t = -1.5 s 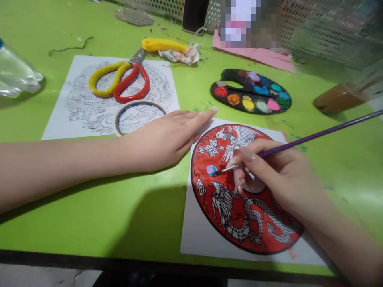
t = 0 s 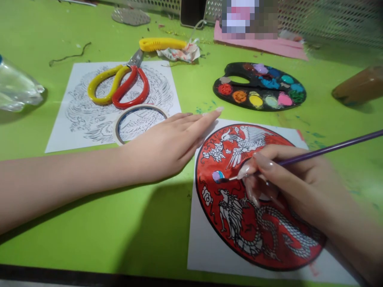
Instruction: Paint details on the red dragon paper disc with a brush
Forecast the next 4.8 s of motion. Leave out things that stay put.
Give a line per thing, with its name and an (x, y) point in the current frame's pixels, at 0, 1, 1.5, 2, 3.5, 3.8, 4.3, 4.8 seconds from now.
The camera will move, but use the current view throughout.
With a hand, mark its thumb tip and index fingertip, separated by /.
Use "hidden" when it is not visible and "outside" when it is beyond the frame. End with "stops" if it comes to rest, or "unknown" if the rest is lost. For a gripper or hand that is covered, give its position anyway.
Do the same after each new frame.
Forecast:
purple-handled paintbrush: (294, 159) (289, 159) (288, 160) (296, 157) (294, 157) (287, 160) (295, 156) (291, 157)
right hand: (250, 162)/(248, 180) (238, 167)/(244, 182) (240, 168)/(242, 183) (256, 160)/(249, 175) (251, 162)/(251, 177) (244, 167)/(243, 180) (254, 159)/(252, 174) (248, 163)/(249, 178)

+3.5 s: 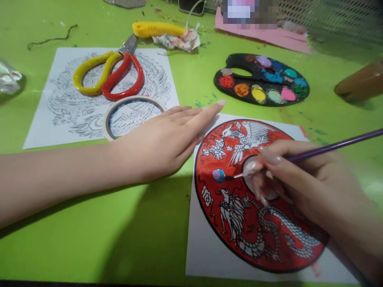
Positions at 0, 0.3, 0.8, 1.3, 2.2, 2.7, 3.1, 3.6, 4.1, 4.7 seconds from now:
purple-handled paintbrush: (303, 155) (297, 159) (305, 154) (301, 155) stops
right hand: (255, 161)/(254, 176) (248, 165)/(246, 180) (258, 157)/(255, 173) (252, 162)/(252, 178) (255, 154)/(253, 171) (252, 156)/(248, 171) (254, 158)/(249, 173) (253, 156)/(248, 171) (253, 156)/(249, 170) (253, 160)/(249, 173)

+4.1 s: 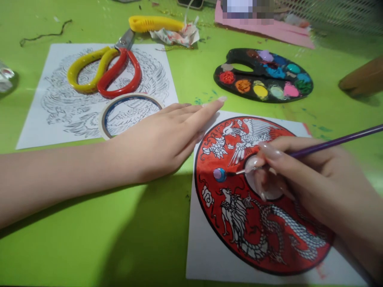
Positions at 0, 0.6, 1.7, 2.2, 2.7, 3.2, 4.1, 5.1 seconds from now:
purple-handled paintbrush: (305, 151) (305, 151) (305, 152) (298, 152) (297, 151) (298, 152) (295, 151) (298, 150)
right hand: (256, 154)/(252, 169) (255, 159)/(251, 172) (259, 154)/(253, 173) (251, 147)/(248, 172) (248, 150)/(249, 175) (251, 151)/(253, 175) (246, 150)/(248, 172) (253, 150)/(251, 166)

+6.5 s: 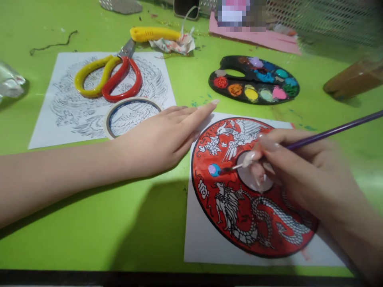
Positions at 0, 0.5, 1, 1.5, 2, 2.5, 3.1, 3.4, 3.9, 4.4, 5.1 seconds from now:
purple-handled paintbrush: (298, 143) hidden hidden hidden hidden hidden hidden (179, 230) (180, 230) hidden (182, 236)
left hand: (199, 134)/(214, 107) (195, 119)/(212, 84) (227, 124)/(219, 91) unknown

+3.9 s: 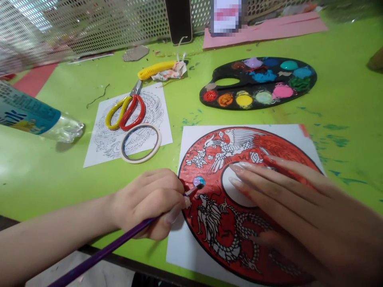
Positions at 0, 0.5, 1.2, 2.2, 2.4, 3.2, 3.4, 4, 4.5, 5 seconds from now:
purple-handled paintbrush: (136, 230) (129, 231) (137, 234) (145, 238) (143, 237) (135, 235) (127, 238) (98, 213) (138, 136) hidden
right hand: (264, 225)/(240, 191) (256, 222)/(237, 188) (257, 224)/(238, 188) (256, 225)/(237, 189) (257, 225)/(238, 189) (256, 227)/(240, 190) (255, 226)/(238, 189) (253, 229)/(240, 188) (273, 229)/(246, 199) (293, 266)/(262, 223)

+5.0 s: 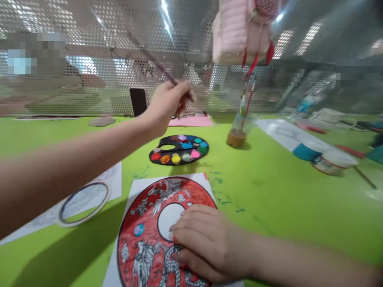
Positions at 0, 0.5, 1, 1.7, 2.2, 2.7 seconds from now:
purple-handled paintbrush: (169, 77) (255, 70) (253, 89) (162, 119) (172, 123) (163, 118)
left hand: (186, 89)/(190, 102) (253, 85)/(256, 91) (252, 95)/(252, 103) (171, 113)/(167, 126) (185, 128)/(180, 134) (176, 118)/(175, 130)
right hand: (175, 261)/(174, 247) (171, 256)/(170, 240) (155, 282)/(164, 255) (183, 284)/(174, 258) (177, 270)/(176, 258) (174, 282)/(173, 263)

